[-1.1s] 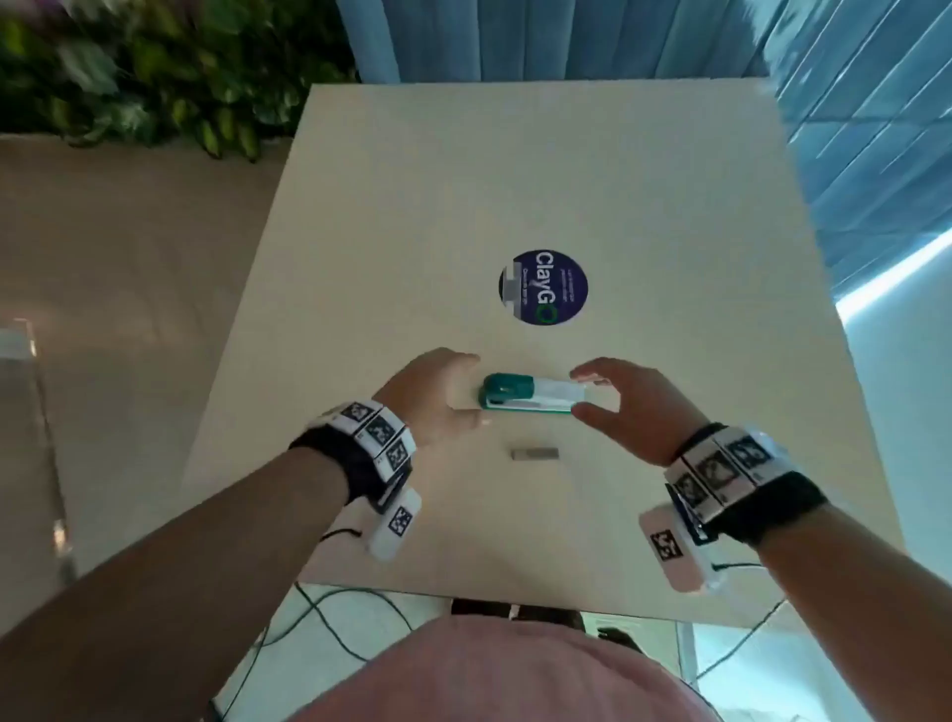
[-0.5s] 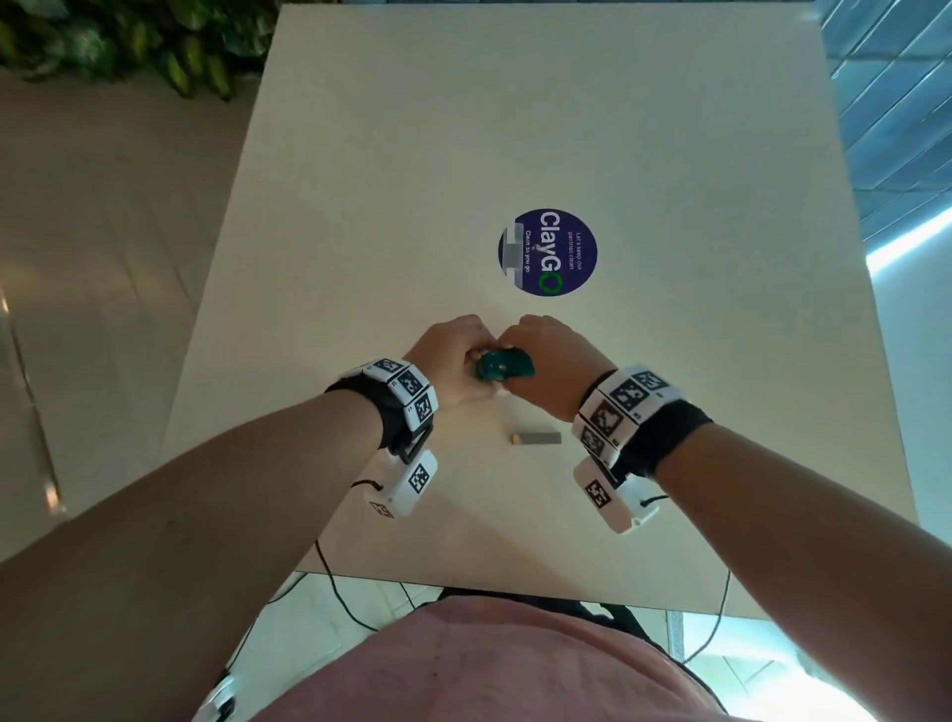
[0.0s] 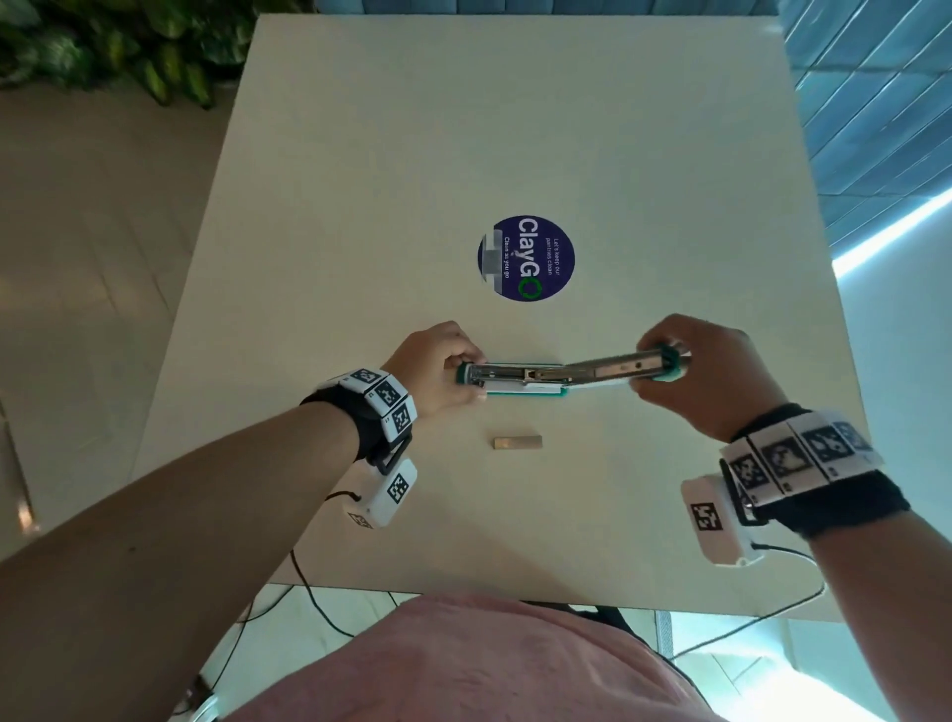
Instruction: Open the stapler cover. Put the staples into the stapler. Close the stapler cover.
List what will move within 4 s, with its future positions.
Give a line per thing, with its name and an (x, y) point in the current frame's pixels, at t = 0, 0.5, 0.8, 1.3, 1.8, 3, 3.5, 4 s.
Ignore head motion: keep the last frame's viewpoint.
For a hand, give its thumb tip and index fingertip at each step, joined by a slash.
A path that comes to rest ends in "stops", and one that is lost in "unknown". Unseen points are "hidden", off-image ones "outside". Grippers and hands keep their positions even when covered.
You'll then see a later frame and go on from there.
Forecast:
teal and white stapler: (553, 375) (560, 377) (565, 376) (568, 376) (569, 378) (563, 374) (495, 369) (500, 368)
strip of metal staples: (518, 442) (518, 442) (518, 442) (518, 409) (503, 370) hidden hidden hidden
left hand: (484, 397)/(484, 364) (483, 400)/(484, 367) (524, 444)/(518, 408) (523, 421)/(531, 415) (513, 376)/(515, 374) (473, 392)/(479, 363) (470, 388)/(474, 359) (421, 492)/(403, 492)
right hand: (640, 381)/(644, 359) (626, 392)/(623, 368) (625, 390)/(623, 366) (626, 389)/(623, 366) (626, 389)/(622, 366) (641, 389)/(643, 361) (505, 369)/(492, 343) (500, 372)/(497, 348)

